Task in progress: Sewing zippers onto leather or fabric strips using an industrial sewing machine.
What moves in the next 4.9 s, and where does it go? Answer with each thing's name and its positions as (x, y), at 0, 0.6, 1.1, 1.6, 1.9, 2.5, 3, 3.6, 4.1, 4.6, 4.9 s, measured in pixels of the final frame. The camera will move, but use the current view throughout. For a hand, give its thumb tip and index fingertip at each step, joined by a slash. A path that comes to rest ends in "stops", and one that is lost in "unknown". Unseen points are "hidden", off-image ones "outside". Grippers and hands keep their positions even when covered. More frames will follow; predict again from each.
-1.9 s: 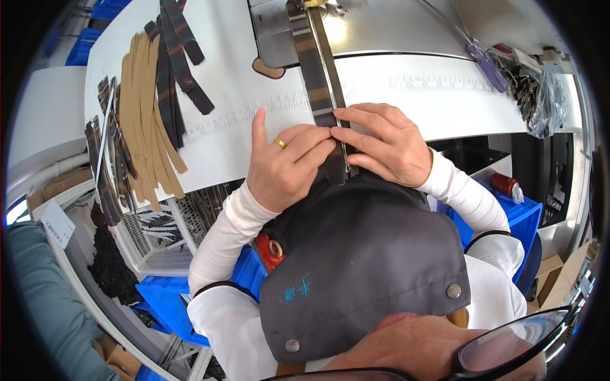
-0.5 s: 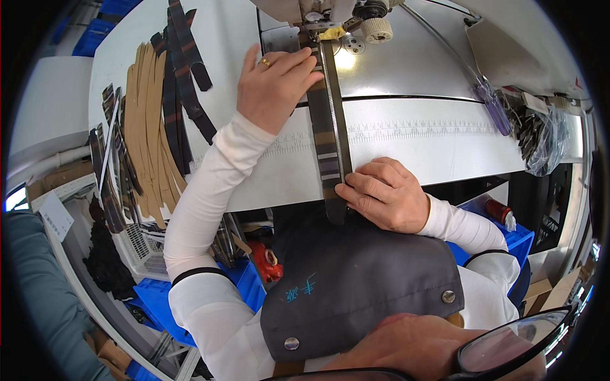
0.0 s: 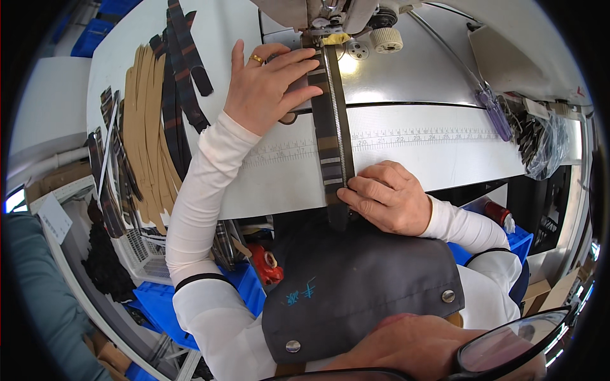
metal zipper with striped plaid strip: (333, 126) (331, 122) (327, 104) (326, 84) (326, 73) (326, 63) (327, 59) (323, 60) (322, 58) stops
left hand: (315, 94)/(312, 65) (313, 88)/(314, 66) (305, 82)/(310, 63) (309, 85)/(307, 66) (312, 87)/(309, 67) (310, 83)/(312, 59) (308, 86)/(315, 61) (303, 76)/(316, 58) (304, 72)/(318, 60) stops
right hand: (365, 206)/(347, 189) (355, 201)/(345, 181) (354, 195)/(344, 173) (354, 172)/(338, 149) (351, 159)/(340, 134) (344, 125)/(331, 102) (338, 101)/(326, 78) (343, 84)/(330, 68) (346, 79)/(332, 63) stops

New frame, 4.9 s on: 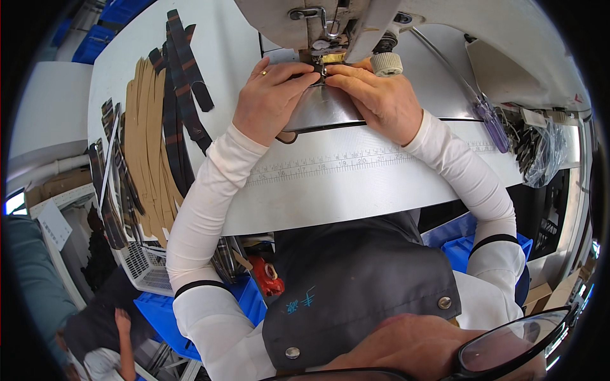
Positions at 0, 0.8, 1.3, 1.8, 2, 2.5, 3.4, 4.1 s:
metal zipper with striped plaid strip: (321, 72) (329, 72) (340, 65) (325, 68) (323, 69) (320, 71) (315, 59) (347, 67)
left hand: (302, 86)/(315, 73) (302, 81)/(311, 71) (311, 84)/(314, 72) (308, 86)/(315, 76) (308, 86)/(315, 75) (310, 90)/(316, 77) (306, 88)/(306, 64) outside
right hand: (347, 95)/(333, 81) (347, 56)/(345, 71) (323, 69)/(326, 65) (346, 79)/(334, 69) (344, 83)/(332, 74) (341, 89)/(325, 76) (343, 74)/(335, 66) (362, 82)/(348, 67)

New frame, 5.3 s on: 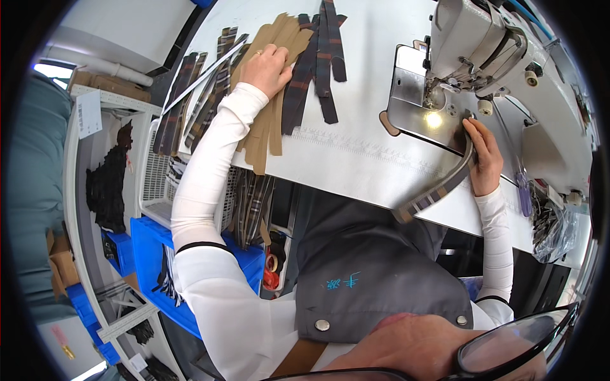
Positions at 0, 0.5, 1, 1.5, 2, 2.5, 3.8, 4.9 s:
metal zipper with striped plaid strip: (455, 178) (456, 180) (450, 183) (441, 185) (440, 174) (441, 173) (424, 161) (418, 171)
tan lining strip: hidden hidden (268, 106) (378, 167) (389, 156) (403, 166) (402, 161) (402, 173)
left hand: (289, 62)/(284, 60) (281, 70)/(274, 65) (284, 64)/(280, 60) (364, 187)/(381, 174) (404, 139)/(416, 120) (417, 129)/(426, 102) (411, 112)/(426, 101) (419, 116)/(425, 105)
right hand: (466, 145)/(467, 119) (466, 146)/(466, 122) (467, 149)/(466, 122) (463, 157)/(455, 130) (462, 147)/(458, 125) (462, 141)/(459, 121) (441, 131)/(437, 114) (431, 141)/(433, 115)

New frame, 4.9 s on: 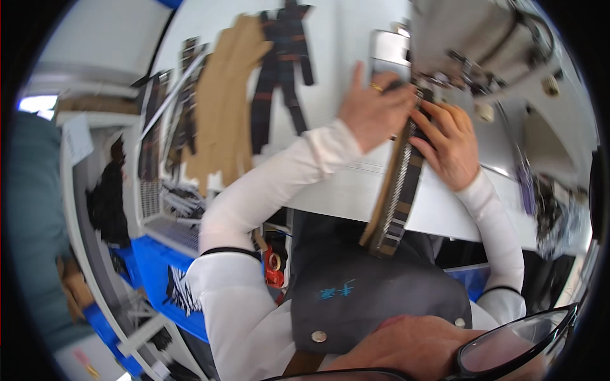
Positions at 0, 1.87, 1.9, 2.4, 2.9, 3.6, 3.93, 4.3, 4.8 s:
dark plaid strip: (301, 43) outside (232, 17) (338, 190) (379, 162) (372, 158) (370, 158) (370, 158) (379, 164)
left hand: (401, 113)/(407, 98) outside outside (322, 161)/(346, 150) (383, 111)/(414, 104) (379, 104)/(398, 98) (379, 99)/(401, 97) (378, 100)/(400, 95) (388, 120)/(408, 104)
right hand: (417, 141)/(417, 111) (409, 135)/(410, 108) (411, 133)/(413, 107) (409, 135)/(409, 109) (407, 141)/(412, 115) (406, 144)/(414, 116) (405, 143)/(413, 114) (403, 143)/(412, 116) (408, 139)/(417, 113)

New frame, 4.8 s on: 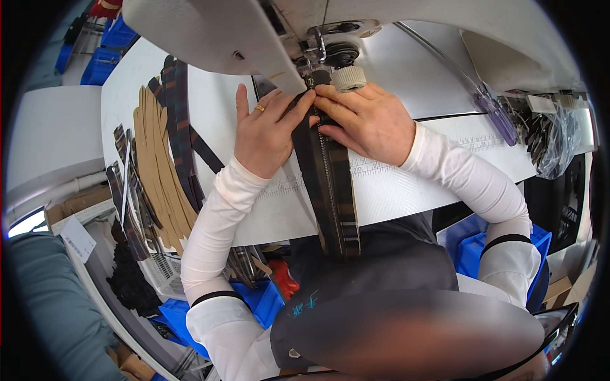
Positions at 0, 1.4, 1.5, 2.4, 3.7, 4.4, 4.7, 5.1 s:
metal zipper with striped plaid strip: (336, 167) (343, 165) (343, 166) (341, 164) (348, 164) (345, 160) (345, 156) (344, 153)
dark plaid strip: (312, 170) (322, 168) (322, 168) (321, 165) (328, 167) (326, 162) (326, 158) (324, 157)
right hand: (329, 130)/(322, 101) (334, 117)/(325, 79) (335, 117)/(326, 79) (360, 126)/(347, 112) (335, 105)/(325, 87) (332, 96)/(325, 80) (332, 91)/(329, 77) (348, 91)/(328, 75)

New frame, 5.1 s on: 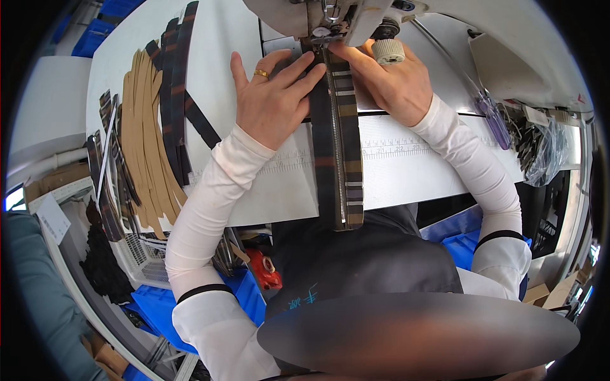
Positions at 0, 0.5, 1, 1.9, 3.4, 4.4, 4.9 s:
left hand: (300, 93)/(320, 67) (303, 93)/(319, 69) (303, 85)/(318, 62) (309, 207)/(321, 189) (317, 211)/(330, 199) (315, 215)/(332, 208) (323, 212)/(332, 208)
right hand: (359, 75)/(344, 55) (359, 76)/(336, 51) (358, 71)/(346, 53) (361, 212)/(347, 199) (360, 215)/(354, 209) (356, 180)/(340, 156) (362, 216)/(339, 201)

